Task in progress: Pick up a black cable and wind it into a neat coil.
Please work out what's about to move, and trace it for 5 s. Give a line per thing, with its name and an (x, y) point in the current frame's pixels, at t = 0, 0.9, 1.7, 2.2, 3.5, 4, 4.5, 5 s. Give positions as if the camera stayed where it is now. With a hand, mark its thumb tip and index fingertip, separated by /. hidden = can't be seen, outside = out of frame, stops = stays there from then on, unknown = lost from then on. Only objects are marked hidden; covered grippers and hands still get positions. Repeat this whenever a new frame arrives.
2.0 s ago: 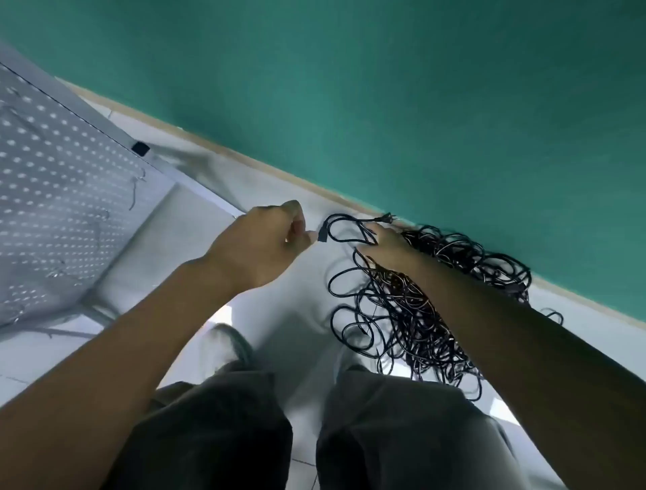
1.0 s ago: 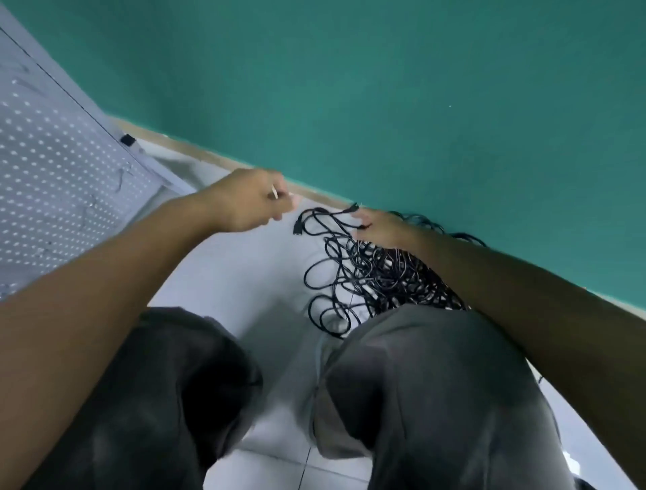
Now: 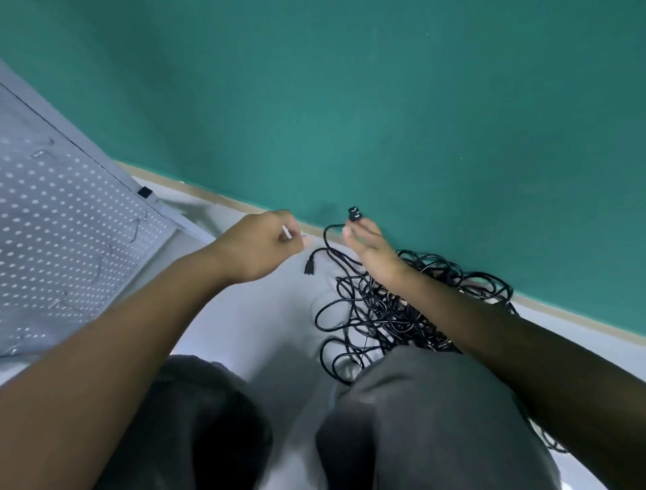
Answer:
black power cable: (337, 232) (391, 88) (466, 160) hidden hidden hidden hidden hidden
left hand: (309, 238)/(299, 241) outside/(432, 18) unknown
right hand: (345, 231)/(344, 226) (594, 79)/outside unknown

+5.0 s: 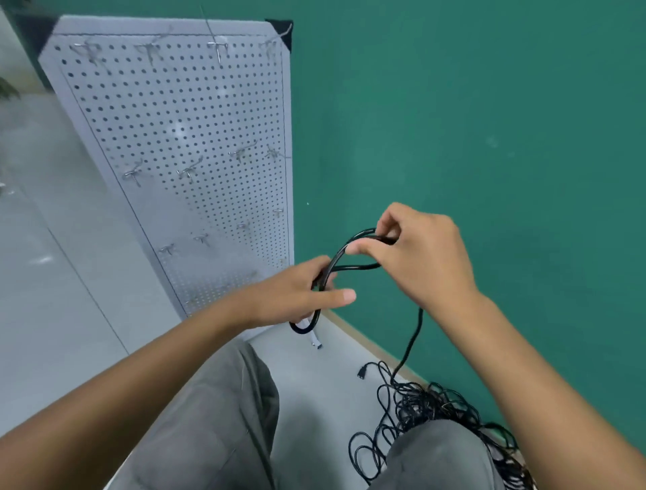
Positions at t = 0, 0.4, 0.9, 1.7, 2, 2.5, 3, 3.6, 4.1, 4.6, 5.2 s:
black power cable: (335, 271) (321, 258) (338, 255) (382, 242) (345, 240) (210, 230) (165, 286) (266, 342) (255, 320) (289, 333) (296, 344)
left hand: (356, 290)/(328, 290) (328, 261)/(314, 290) (345, 244)/(356, 271) (391, 248)/(402, 273) (353, 228)/(350, 267) (216, 209)/(232, 235) (160, 263)/(181, 289) (233, 313)/(296, 346) (254, 309)/(266, 326) (291, 329)/(314, 344) (317, 364)/(308, 378)
right hand: (345, 242)/(382, 240) (373, 255)/(387, 263) (396, 267)/(390, 267) (426, 185)/(410, 172) (388, 174)/(367, 151) (311, 284)/(249, 318) (270, 361)/(258, 356) (263, 358)/(282, 316) (305, 348)/(325, 319) (328, 299)/(310, 316) (312, 298)/(329, 289)

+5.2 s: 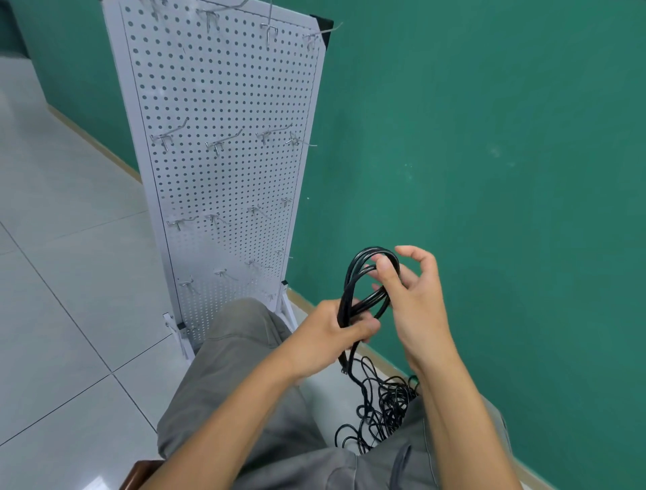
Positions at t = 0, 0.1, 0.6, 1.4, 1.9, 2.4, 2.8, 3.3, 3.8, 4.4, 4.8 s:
black power cable: (357, 301) (350, 297) (312, 272) (251, 251) (297, 275) (347, 304) (321, 284) (326, 293) (358, 316) (363, 322) (367, 315)
left hand: (375, 321)/(367, 333) (367, 306)/(362, 325) (326, 266)/(339, 277) (258, 232)/(267, 252) (303, 261)/(304, 292) (376, 310)/(367, 323) (337, 276)/(340, 294) (337, 283)/(348, 303) (375, 316)/(372, 342) (377, 336)/(374, 342) (417, 341)/(362, 289)
right hand: (380, 257)/(391, 251) (388, 265)/(382, 259) (339, 318)/(333, 332) (327, 334)/(320, 346) (336, 305)/(323, 299) (357, 295)/(387, 285) (355, 319)/(358, 322) (382, 292)/(378, 294) (390, 267)/(401, 264) (404, 269)/(389, 266) (386, 253)/(382, 267)

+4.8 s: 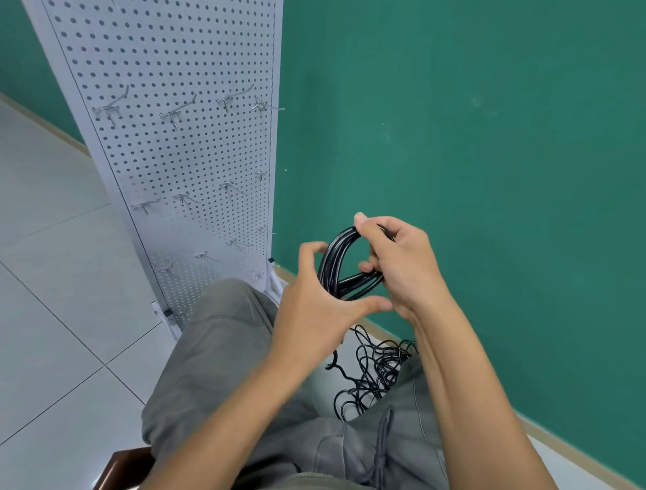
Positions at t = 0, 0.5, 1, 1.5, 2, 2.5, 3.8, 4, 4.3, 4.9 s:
black power cable: (343, 283) (337, 284) (266, 240) (180, 227) (280, 245) (293, 245) (321, 274) (320, 277) (331, 284) (330, 292)
left hand: (395, 304)/(337, 256) (356, 292)/(338, 317) (282, 224)/(280, 250) (192, 207)/(201, 238) (269, 232)/(307, 263) (300, 232)/(316, 251) (335, 269)/(347, 301) (345, 274)/(348, 286) (350, 285)/(353, 298) (364, 297)/(358, 283)
right hand: (359, 216)/(356, 231) (343, 213)/(351, 226) (326, 248)/(285, 283) (299, 292)/(301, 300) (298, 251)/(296, 249) (333, 240)/(335, 242) (357, 222)/(353, 225) (352, 221)/(351, 222) (360, 227)/(348, 235) (335, 217)/(338, 235)

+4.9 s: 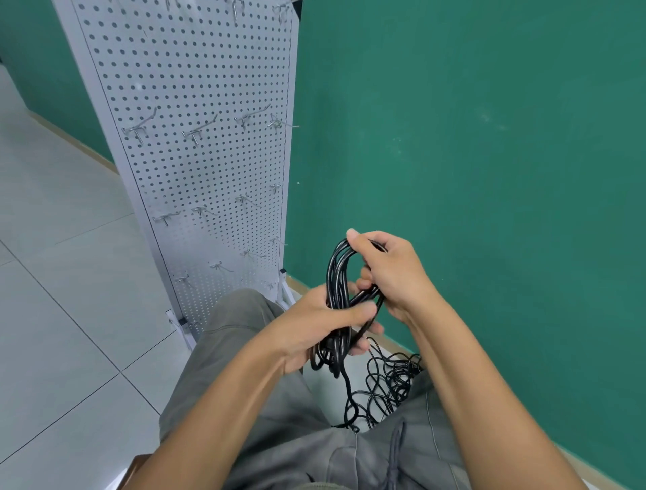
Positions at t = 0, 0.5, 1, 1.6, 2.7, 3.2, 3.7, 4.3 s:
black power cable: (343, 303) (340, 284) (340, 288) (344, 287) (343, 287) (337, 277) (258, 240) (198, 246)
left hand: (377, 309)/(371, 295) (401, 313)/(334, 280) (369, 302)/(349, 315) (370, 295)/(355, 287) (373, 300)/(373, 310) (358, 254)/(352, 283) (267, 216)/(274, 239) (210, 226)/(212, 247)
right hand: (348, 231)/(351, 247) (332, 217)/(345, 233) (349, 206)/(358, 224) (343, 226)/(349, 238) (338, 211)/(367, 239) (343, 190)/(330, 201) (321, 272)/(289, 304) (314, 301)/(309, 303)

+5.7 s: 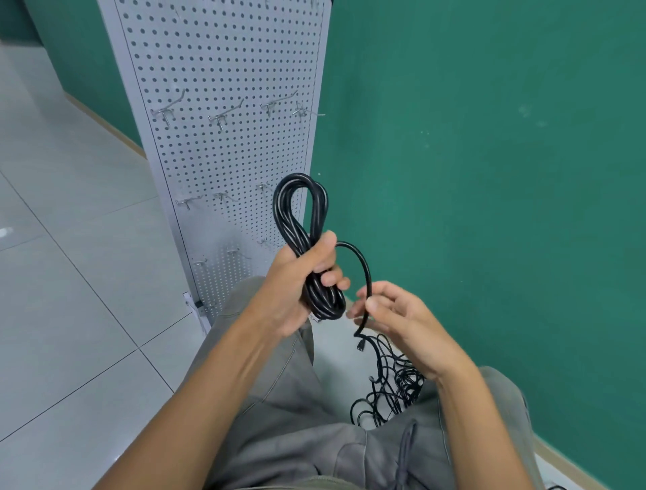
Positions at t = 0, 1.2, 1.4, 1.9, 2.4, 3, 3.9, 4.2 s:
black power cable: (310, 245) (355, 297) (341, 281) (254, 236) (252, 237) (325, 271) (342, 275) (310, 252)
left hand: (338, 236)/(321, 254) (385, 301)/(374, 312) (367, 279)/(366, 294) (266, 211)/(268, 239) (258, 213)/(277, 250) (339, 241)/(338, 279) (367, 275)/(361, 289) (336, 252)/(326, 257)
right hand: (359, 301)/(356, 300) (392, 240)/(387, 238) (368, 262)/(360, 260) (327, 323)/(317, 327) (326, 317)/(305, 308) (332, 295)/(367, 287) (373, 276)/(371, 273) (362, 296)/(359, 300)

